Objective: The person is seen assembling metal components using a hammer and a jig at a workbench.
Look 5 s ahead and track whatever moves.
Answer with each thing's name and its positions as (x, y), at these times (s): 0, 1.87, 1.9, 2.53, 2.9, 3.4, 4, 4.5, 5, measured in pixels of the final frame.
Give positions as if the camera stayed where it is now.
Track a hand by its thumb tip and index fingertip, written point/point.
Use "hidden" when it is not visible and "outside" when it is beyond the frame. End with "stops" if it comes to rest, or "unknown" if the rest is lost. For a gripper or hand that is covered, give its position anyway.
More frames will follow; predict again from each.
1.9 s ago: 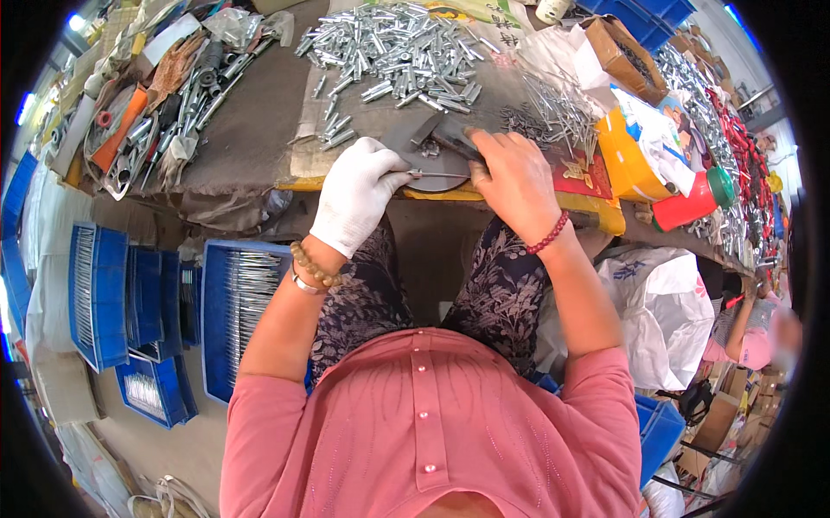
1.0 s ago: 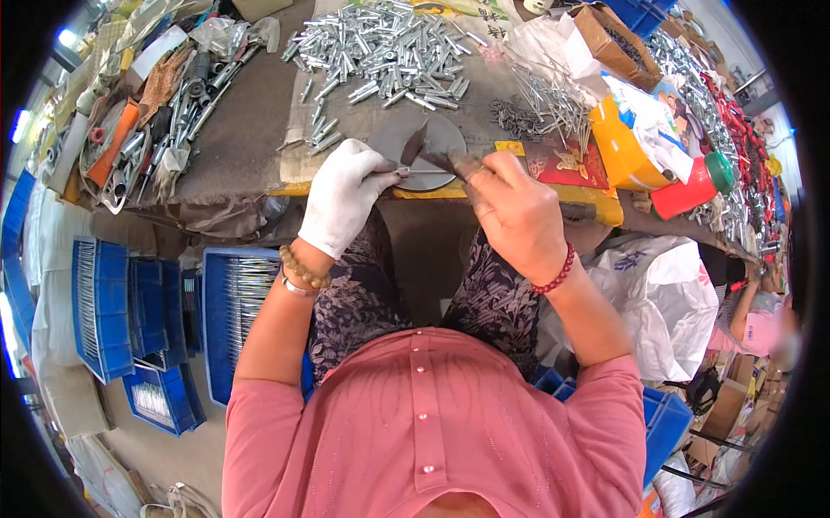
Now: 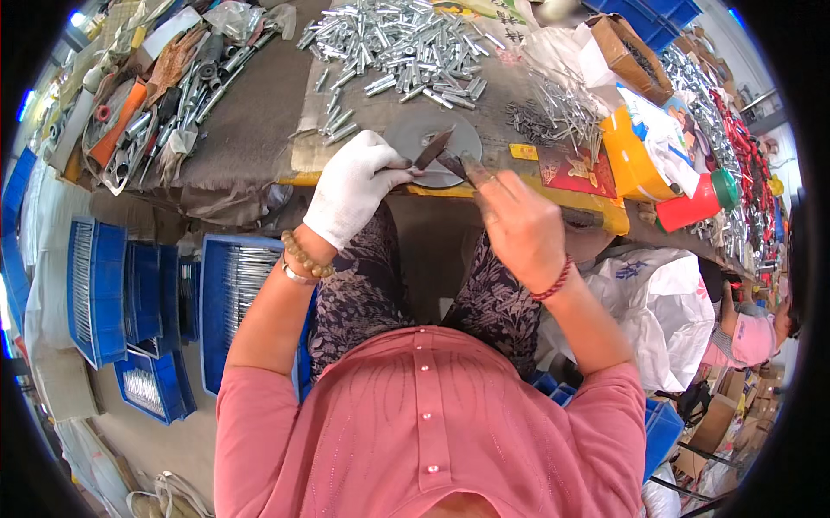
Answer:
hammer with dark handle: (454, 163) (471, 151) stops
metal sleeve with fitted rod: (423, 172) (247, 292) (247, 291) hidden hidden hidden hidden hidden hidden
left hand: (401, 176)/(399, 169) (247, 284)/(238, 288) (246, 283)/(238, 288) (382, 287)/(389, 293) (377, 312)/(382, 313) (395, 337)/(394, 334) (378, 296)/(374, 288) (382, 297)/(382, 298) (335, 162)/(329, 156)
right hand: (494, 206)/(475, 171) (415, 278)/(400, 259) (415, 280)/(399, 258) (398, 328)/(351, 300) (407, 345)/(363, 333) (444, 387)/(366, 359) (391, 336)/(374, 270) (397, 321)/(375, 260) (419, 287)/(412, 255)

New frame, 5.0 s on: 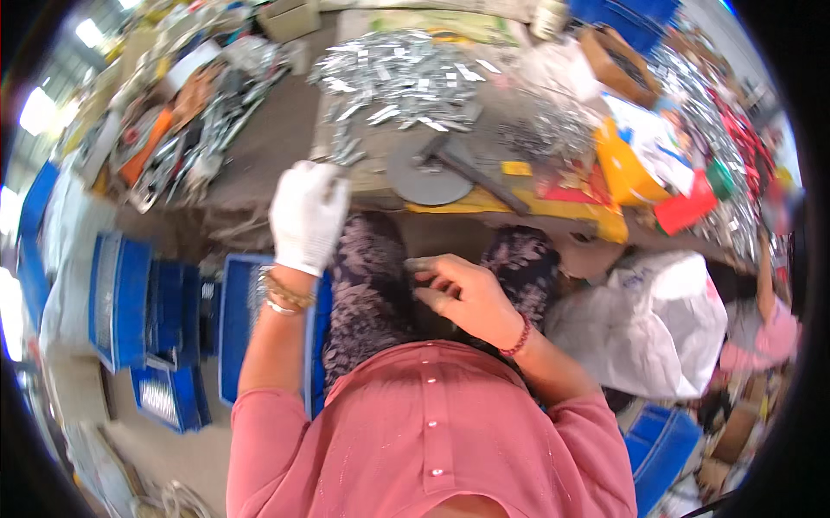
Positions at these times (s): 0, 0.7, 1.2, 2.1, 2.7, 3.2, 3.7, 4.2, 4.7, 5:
hammer with dark handle: (469, 171) (469, 171) (469, 171) (469, 171) (469, 171) (469, 171) (469, 171) (451, 182) (455, 161) (445, 158)
silver metal sleeve: hidden (346, 146) (413, 191) (412, 191) (408, 192) (410, 191) (416, 187) hidden hidden hidden
thin metal rod: hidden hidden (445, 187) (431, 189) (442, 191) (437, 190) (428, 187) hidden hidden hidden
left hand: (345, 184)/(340, 179) (366, 171)/(357, 168) (403, 195)/(400, 187) (403, 195)/(400, 189) (398, 195)/(399, 189) (402, 195)/(401, 189) (407, 193)/(405, 185) (431, 191)/(423, 187) (440, 183)/(428, 180) (399, 195)/(394, 191)
right hand: (422, 297)/(415, 268) (564, 157)/(559, 149) (464, 186)/(464, 178) (455, 192)/(452, 192) (516, 150)/(514, 142) (452, 176)/(452, 167) (432, 187)/(437, 179) (463, 181)/(459, 163) (465, 170)/(460, 155) (466, 176)/(461, 150)

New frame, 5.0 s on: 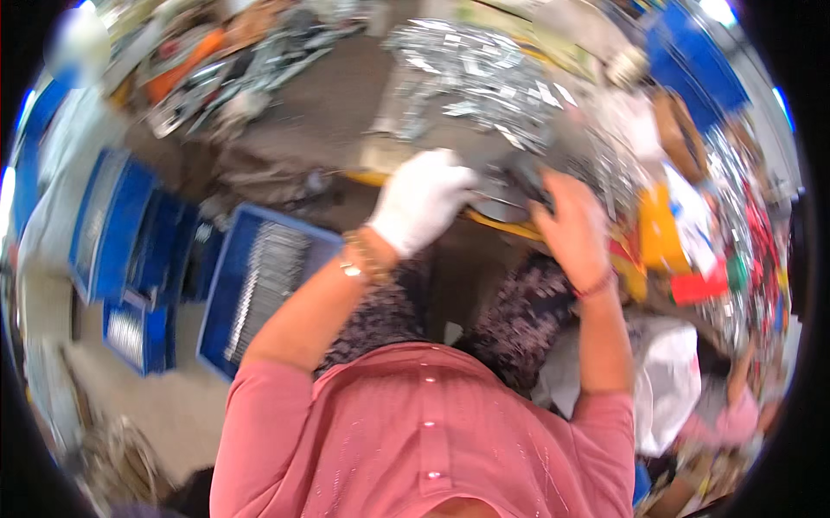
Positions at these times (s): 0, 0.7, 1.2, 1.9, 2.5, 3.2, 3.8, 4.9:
hammer with dark handle: (529, 179) (539, 205) (529, 192) (541, 193) (551, 195) stops
silver metal sleeve: hidden (485, 198) (477, 196) (462, 190) (476, 200) (294, 245) hidden hidden
thin metal rod: hidden (507, 206) (500, 204) (475, 208) (480, 232) hidden hidden hidden
left hand: (473, 197)/(469, 192) (477, 199)/(479, 191) (473, 197)/(468, 191) (446, 179)/(452, 172) (466, 212)/(454, 178) (305, 253)/(288, 242) (262, 252)/(250, 255) (461, 146)/(460, 129)
right hand: (541, 203)/(545, 177) (554, 242)/(539, 204) (542, 218)/(539, 193) (499, 229)/(503, 227) (481, 260)/(488, 261) (636, 379)/(591, 386) (545, 314)/(518, 289) (616, 206)/(625, 192)

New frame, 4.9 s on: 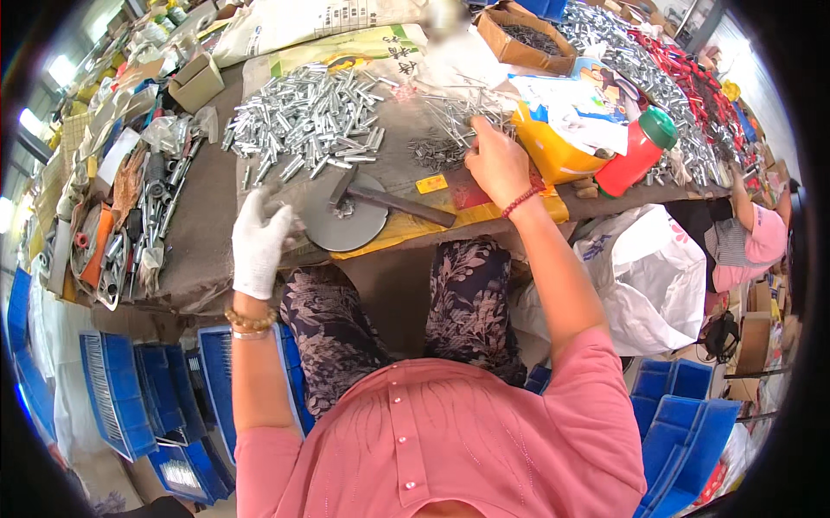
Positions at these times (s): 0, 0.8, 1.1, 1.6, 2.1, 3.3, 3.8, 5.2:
hammer with dark handle: (389, 201) (389, 201) (389, 201) (389, 201) (389, 201) (357, 208) (387, 179) (385, 167)
thin metal rod: hidden (354, 228) (353, 230) (365, 226) (372, 225) (367, 217) (378, 203) (369, 205)
left hand: (289, 209)/(286, 193) (326, 241)/(324, 234) (327, 242)/(324, 234) (325, 245)/(323, 237) (331, 244)/(327, 238) (359, 210)/(352, 205) (363, 211)/(355, 208) (352, 215)/(346, 211)
right hand: (474, 148)/(473, 128) (383, 228)/(383, 226) (379, 230)/(380, 228) (404, 185)/(401, 181) (421, 161)/(425, 156) (374, 200)/(371, 190) (401, 176)/(399, 165) (413, 167)/(401, 151)

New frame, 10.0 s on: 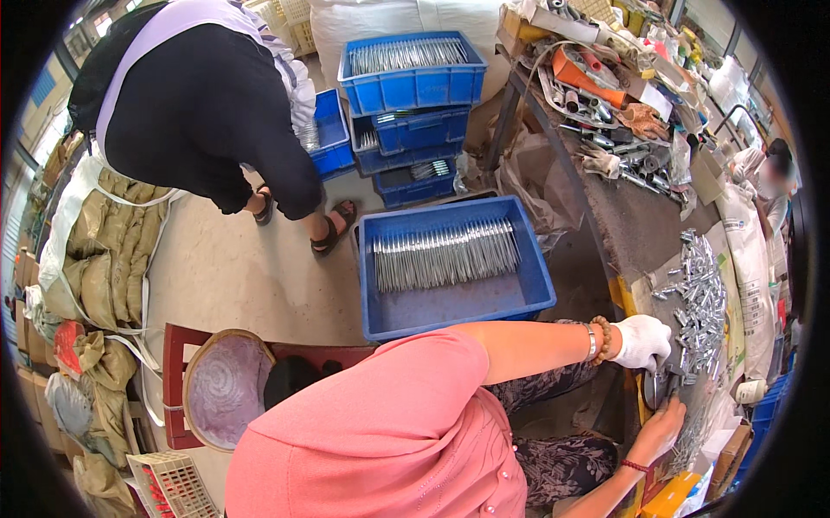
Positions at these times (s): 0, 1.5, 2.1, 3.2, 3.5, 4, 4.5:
hammer with dark handle: (672, 391) (668, 401) (666, 398) (662, 391) (658, 401) (653, 411) (657, 405)
right hand: (665, 409)/(675, 397) (662, 420)/(674, 408) (662, 413)/(674, 401) (652, 421)/(667, 399) (655, 417)/(664, 404) (646, 417)/(656, 412) (653, 414)/(660, 411)

